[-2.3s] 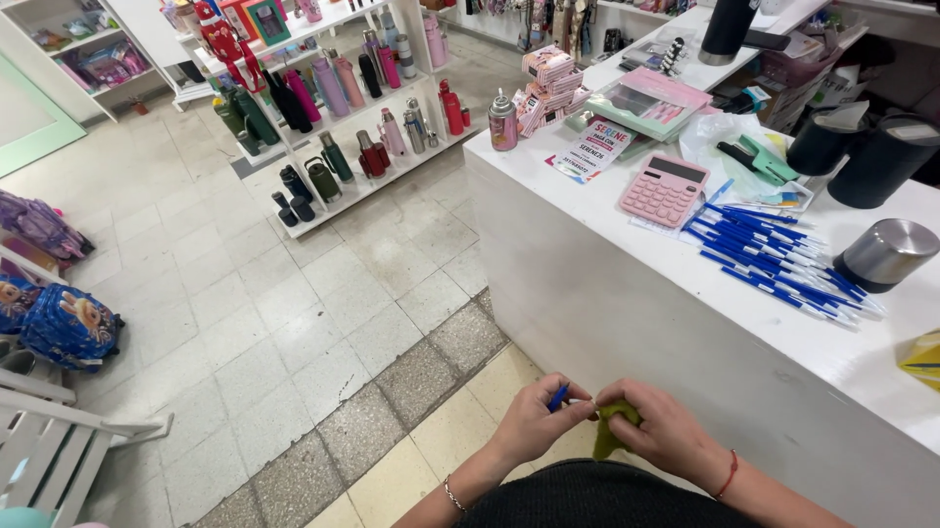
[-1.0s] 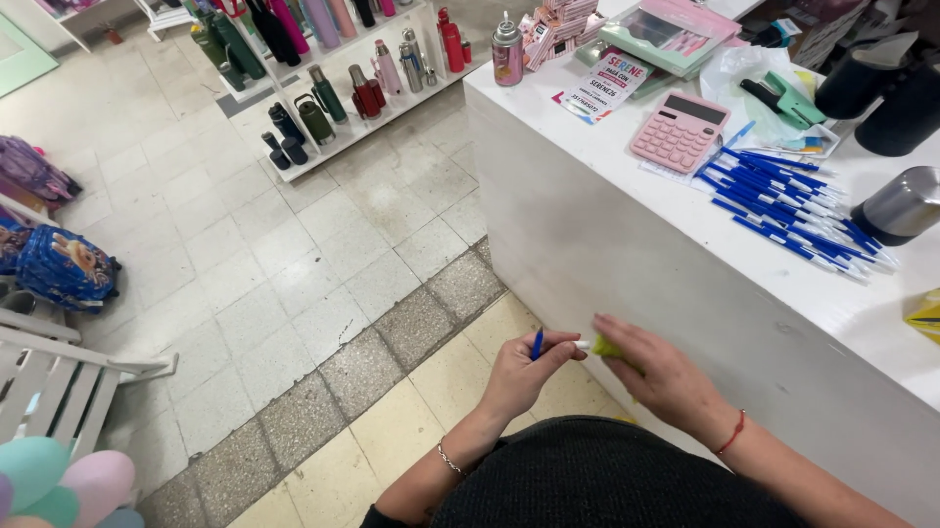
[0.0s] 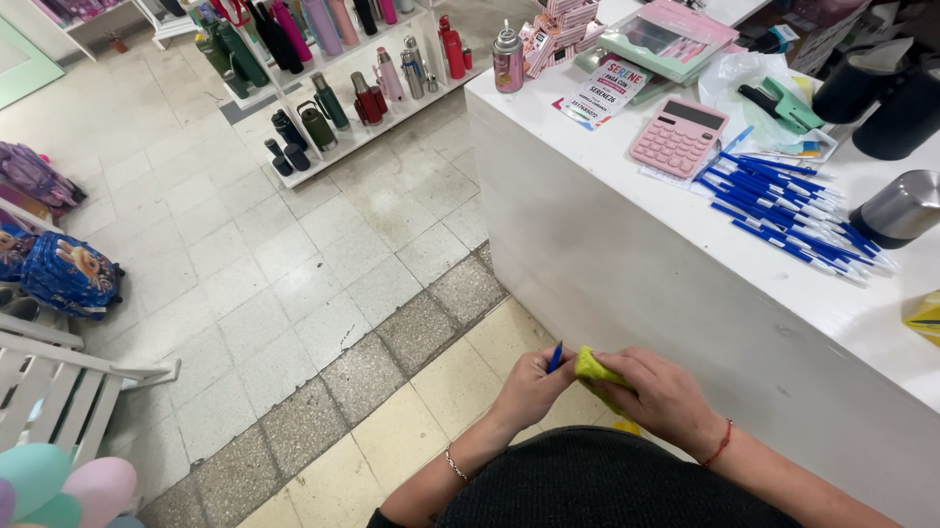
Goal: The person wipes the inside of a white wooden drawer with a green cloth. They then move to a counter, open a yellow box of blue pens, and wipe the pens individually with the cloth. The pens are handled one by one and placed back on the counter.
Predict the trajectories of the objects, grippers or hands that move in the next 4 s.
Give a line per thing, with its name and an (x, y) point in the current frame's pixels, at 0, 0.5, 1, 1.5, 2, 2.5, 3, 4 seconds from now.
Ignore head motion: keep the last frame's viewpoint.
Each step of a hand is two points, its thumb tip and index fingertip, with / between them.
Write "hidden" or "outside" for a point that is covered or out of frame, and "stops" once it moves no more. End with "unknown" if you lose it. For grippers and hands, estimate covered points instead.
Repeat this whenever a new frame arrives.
green cloth: (598, 373) (609, 391) (599, 406) (608, 353) (590, 368) (613, 353) (586, 395) (581, 409)
blue ballpoint pen: (554, 361) (554, 371) (541, 367) (521, 360) (532, 355) (543, 351) (555, 339) (551, 329)
white pen cap: hidden hidden (579, 367) (558, 339) (559, 337) (560, 335) (561, 333) (562, 326)
left hand: (583, 364)/(593, 374) (589, 378)/(587, 371) (580, 377)/(581, 367) (555, 336)/(553, 329) (611, 400)/(600, 389) (551, 323)/(560, 320) (546, 312)/(558, 311) (550, 309)/(560, 308)
right hand: (594, 387)/(595, 358) (608, 374)/(606, 372) (608, 374)/(595, 373) (614, 355)/(611, 326) (607, 375)/(584, 359) (623, 345)/(616, 324) (575, 378)/(566, 363) (573, 385)/(562, 374)

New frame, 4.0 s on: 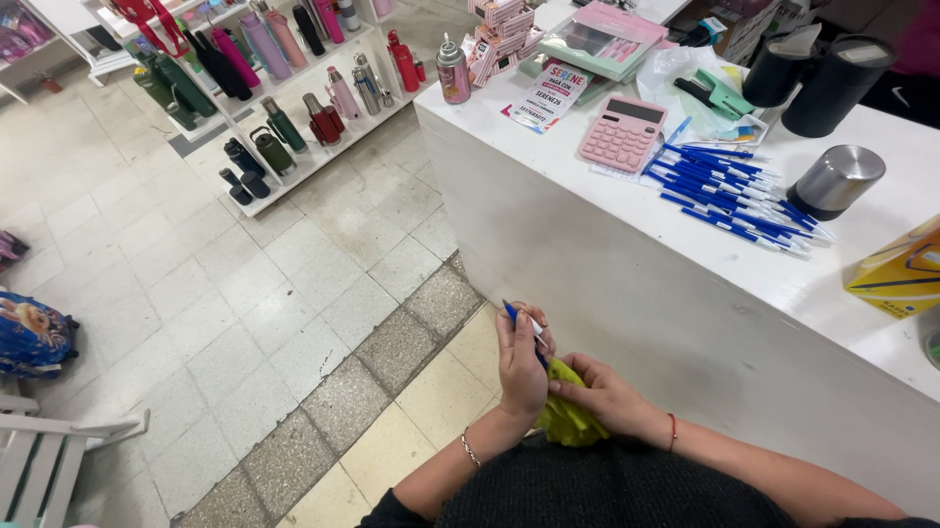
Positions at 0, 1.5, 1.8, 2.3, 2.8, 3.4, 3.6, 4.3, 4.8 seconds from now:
green cloth: (567, 411) (585, 404) (590, 409) (610, 374) (598, 344) (634, 307) (621, 307) (586, 358) (565, 392)
blue ballpoint pen: (529, 336) (542, 333) (543, 333) (535, 332) (584, 353) (593, 335) (584, 319) (588, 318) (528, 343)
white pen cap: (538, 331) (514, 307) (519, 307) (536, 296) (574, 301) (623, 309) (605, 287) (592, 283) (504, 320)
left hand: (524, 317)/(534, 315) (506, 306)/(515, 298) (511, 305)/(522, 295) (532, 320)/(546, 307) (576, 354)/(589, 366) (558, 376)/(568, 363) (558, 366)/(571, 355) (568, 371)/(566, 363) (512, 330)/(525, 320)
right hand: (556, 389)/(546, 379) (580, 377)/(577, 378) (577, 379)/(574, 384) (602, 365)/(598, 343) (595, 341)/(588, 314) (655, 291)/(648, 279) (641, 297)/(626, 288) (584, 360)/(576, 335) (560, 385)/(551, 376)

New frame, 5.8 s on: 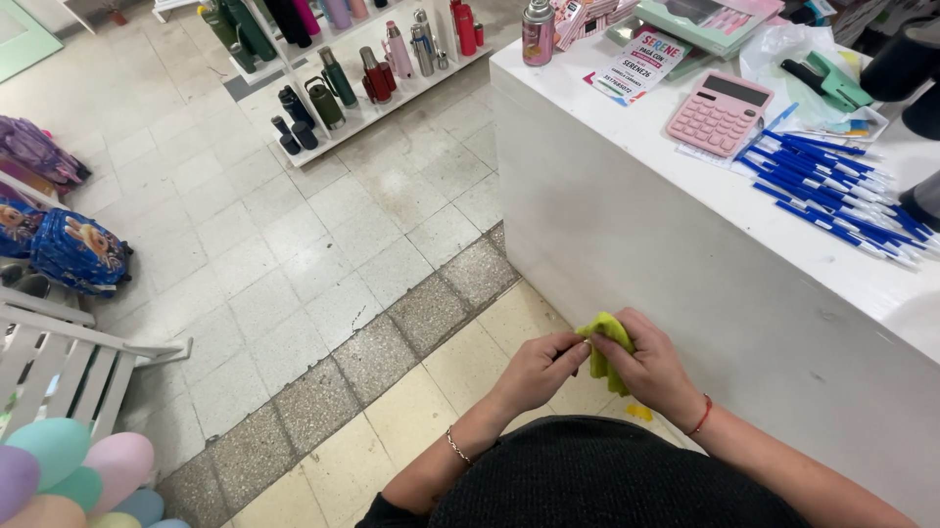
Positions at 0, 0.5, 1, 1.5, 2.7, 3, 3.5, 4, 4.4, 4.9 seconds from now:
green cloth: (608, 349) (555, 344) (558, 383) (678, 396) outside outside outside outside (914, 309) (913, 262)
blue ballpoint pen: (585, 342) (519, 327) (534, 334) (632, 330) outside outside outside hidden hidden hidden
blue ballpoint pen: hidden hidden hidden hidden hidden hidden hidden hidden (802, 265) (859, 242)
white pen cap: (522, 292) (497, 310) (515, 308) (591, 299) (874, 314) outside outside hidden hidden hidden
white pen cap: hidden hidden hidden hidden hidden hidden hidden hidden (832, 281) (885, 235)
left hand: (587, 345)/(592, 351) (516, 320)/(522, 311) (527, 326)/(536, 318) (608, 312)/(615, 307) outside outside (937, 261)/outside (842, 233)/(841, 233) (802, 267)/(806, 260) (840, 244)/(847, 244)
right hand: (595, 336)/(597, 340) (550, 337)/(540, 323) (549, 369)/(544, 367) (679, 372)/(672, 380) outside outside outside outside (903, 305)/(912, 281) outside/(938, 227)

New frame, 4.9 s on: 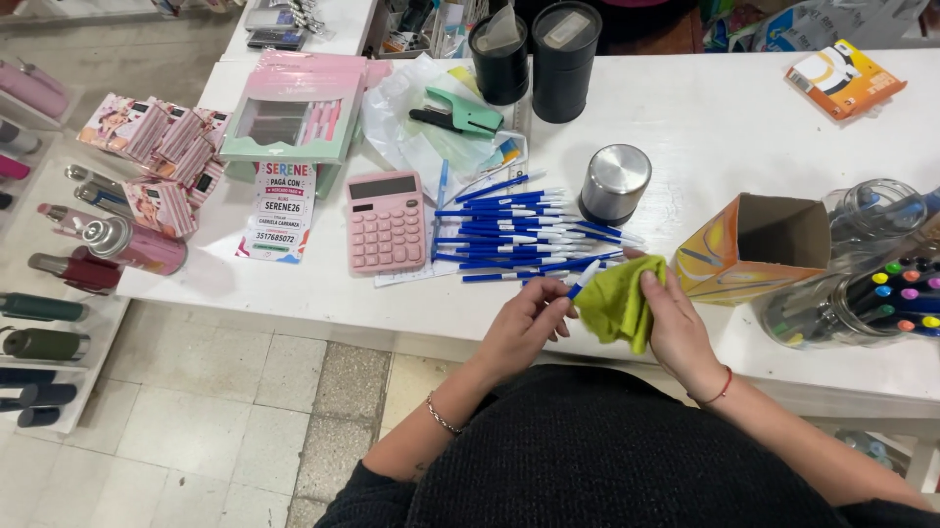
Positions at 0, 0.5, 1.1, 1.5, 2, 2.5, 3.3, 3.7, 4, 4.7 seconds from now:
green cloth: (621, 299) (619, 331) (628, 349) (627, 348) (631, 354) (637, 347) (626, 363) (599, 373) (523, 429) outside
blue ballpoint pen: (576, 289) (590, 308) (609, 332) (585, 335) (599, 334) (620, 334) (608, 329) (593, 351) (521, 382) (354, 516)
white pen cap: (589, 271) hidden hidden hidden hidden (666, 318) (627, 302) (619, 309) (524, 349) (329, 495)
left hand: (564, 303)/(569, 293) (593, 325)/(597, 303) (600, 336)/(591, 355) (595, 339)/(598, 329) (600, 342)/(597, 334) (597, 350)/(602, 350) (596, 355)/(606, 355) (579, 400)/(578, 412) (518, 461)/(520, 484) outside/(326, 519)
right hand: (639, 268)/(619, 246) (613, 299)/(604, 296) (623, 326)/(613, 316) (617, 332)/(613, 317) (638, 325)/(625, 316) (645, 323)/(631, 310) (625, 342)/(607, 329) (591, 350)/(574, 343) (512, 411)/(498, 400) outside

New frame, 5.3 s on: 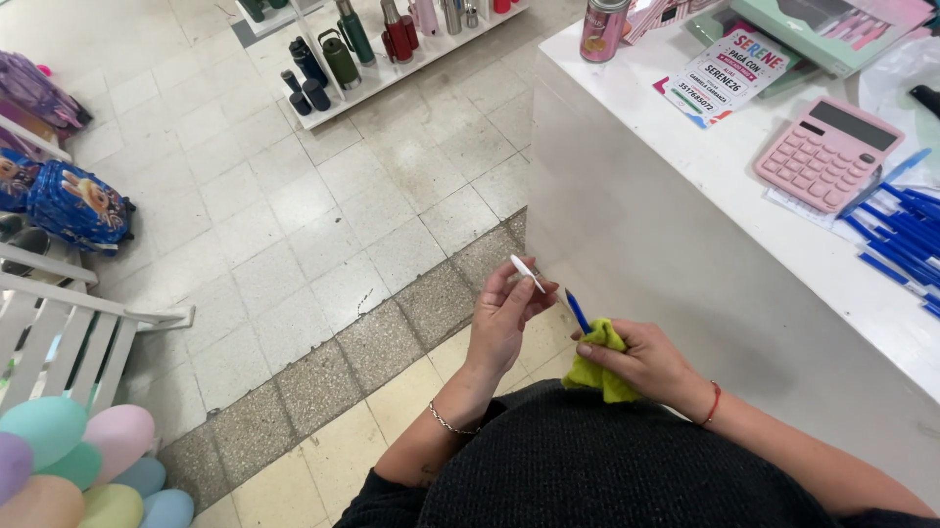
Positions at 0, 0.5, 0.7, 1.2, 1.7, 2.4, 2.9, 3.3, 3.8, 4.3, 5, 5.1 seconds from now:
green cloth: (599, 364) (618, 364) (621, 359) (656, 305) (626, 318) (645, 324) (645, 329) (655, 325) (659, 326) (671, 324) (698, 288) (702, 291)
blue ballpoint pen: (580, 317) (601, 305) (599, 300) (574, 298) hidden hidden (615, 318) (630, 314) (633, 307) (626, 319) (671, 264) (702, 275)
white pen cap: (526, 273) (568, 307) (568, 306) (533, 278) (579, 313) (585, 322) (575, 312) (584, 317) (591, 324) (580, 311) (622, 317) (651, 331)
left hand: (527, 281)/(532, 261) (604, 316)/(594, 296) (600, 296)/(605, 290) (559, 259)/(583, 265) (609, 305)/(615, 329) (616, 313)/(605, 332) (601, 306)/(595, 337) (613, 311)/(617, 321) (616, 312)/(625, 301) (608, 305)/(616, 327) (644, 297)/(649, 273) (672, 312)/(678, 297)
right hand: (578, 347)/(590, 359) (602, 344)/(611, 360) (605, 340)/(611, 355) (666, 280)/(649, 266) (628, 295)/(611, 294) (639, 302)/(632, 305) (627, 321)/(628, 302) (646, 313)/(646, 297) (670, 293)/(662, 311) (673, 304)/(662, 296) (728, 269)/(702, 265) (705, 271)/(681, 267)

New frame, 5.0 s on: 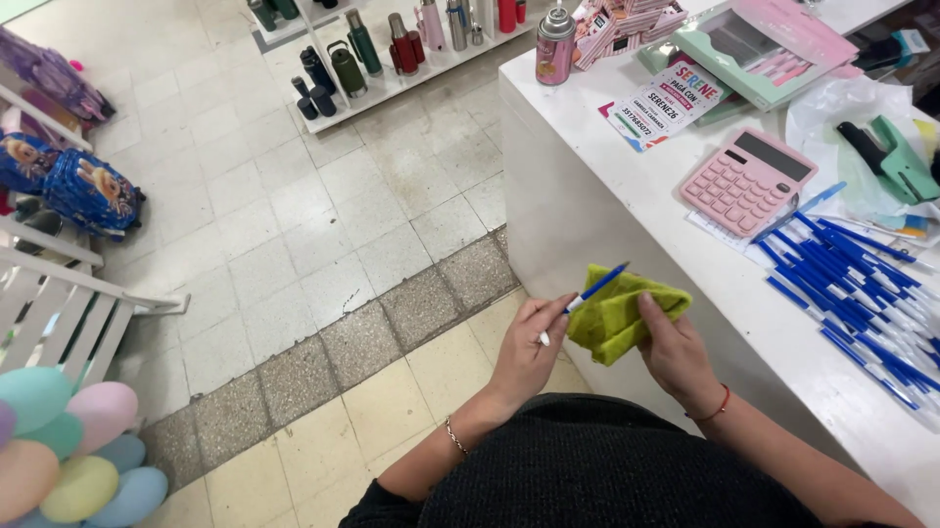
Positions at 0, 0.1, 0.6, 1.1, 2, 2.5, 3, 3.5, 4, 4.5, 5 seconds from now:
green cloth: (620, 314) (619, 317) (635, 305) (631, 306) (640, 282) (621, 310) (604, 359) (616, 301) (599, 336) (610, 329) (609, 317)
blue ballpoint pen: (593, 289) (622, 302) (610, 317) (608, 327) (570, 284) (642, 271) (568, 303) (559, 297) (594, 310) (565, 313) (538, 319)
white pen cap: (545, 337) (571, 352) (571, 351) (570, 354) (546, 341) (576, 354) (548, 339) (548, 326) (563, 325) (578, 324) (562, 312)
left hand: (565, 319)/(574, 297) (591, 335)/(600, 321) (596, 337)/(607, 321) (601, 343)/(610, 333) (566, 319)/(584, 318) (599, 338)/(605, 339) (574, 315)/(583, 297) (567, 318)/(572, 307) (589, 354)/(590, 338) (598, 329)/(583, 313) (580, 319)/(566, 310)
right hand: (646, 297)/(627, 292) (621, 298)/(604, 293) (643, 265)/(611, 278) (638, 275)/(611, 276) (651, 257)/(630, 252) (619, 292)/(599, 285) (585, 344)/(585, 359) (606, 302)/(599, 278) (592, 345)/(583, 324) (599, 307)/(593, 303) (604, 290)/(599, 283)

